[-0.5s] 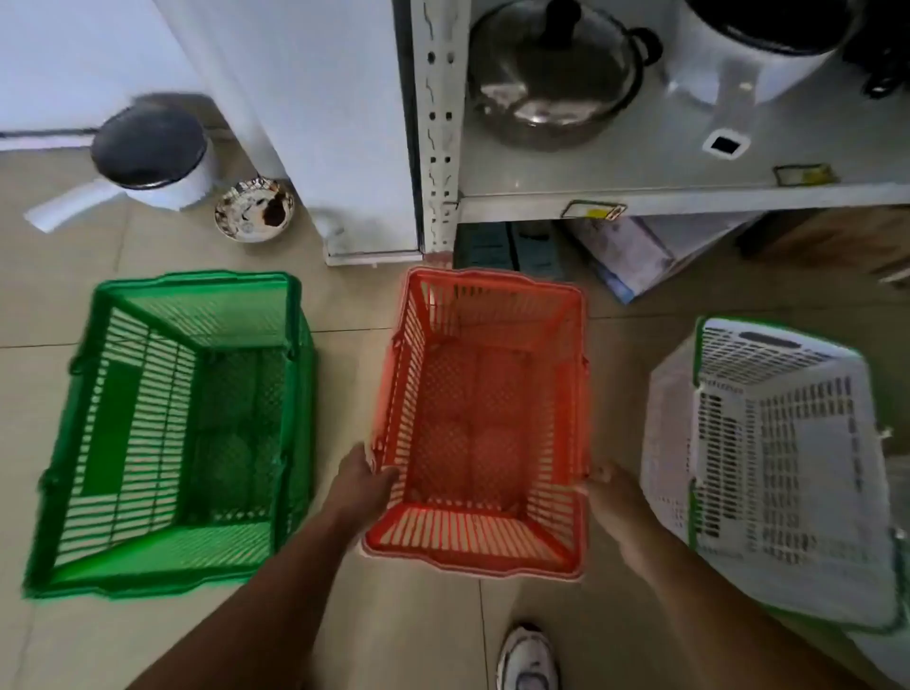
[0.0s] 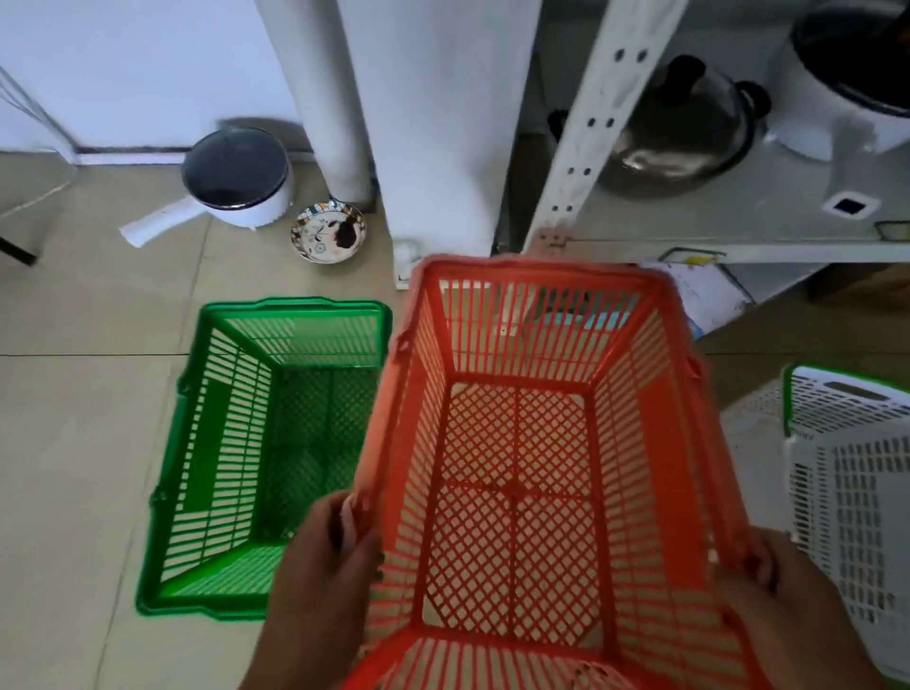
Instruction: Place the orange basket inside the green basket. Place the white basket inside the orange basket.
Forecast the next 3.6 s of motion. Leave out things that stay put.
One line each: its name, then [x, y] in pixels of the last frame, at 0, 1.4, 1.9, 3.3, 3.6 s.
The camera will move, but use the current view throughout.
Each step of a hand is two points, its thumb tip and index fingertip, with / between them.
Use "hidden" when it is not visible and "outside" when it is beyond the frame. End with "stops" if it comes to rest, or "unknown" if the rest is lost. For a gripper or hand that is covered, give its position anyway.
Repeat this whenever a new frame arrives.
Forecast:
orange plastic basket: [526, 491] [392, 465] [490, 464] hidden hidden
white basket with green handles: [839, 491] [839, 491] [839, 491] [580, 469] [444, 457]
left hand: [396, 536]/[396, 509] [300, 520]/[302, 486] [533, 520]/[503, 470] unknown
right hand: [693, 557]/[707, 541] [492, 530]/[492, 510] [678, 543]/[683, 517] outside [646, 475]/[636, 440]

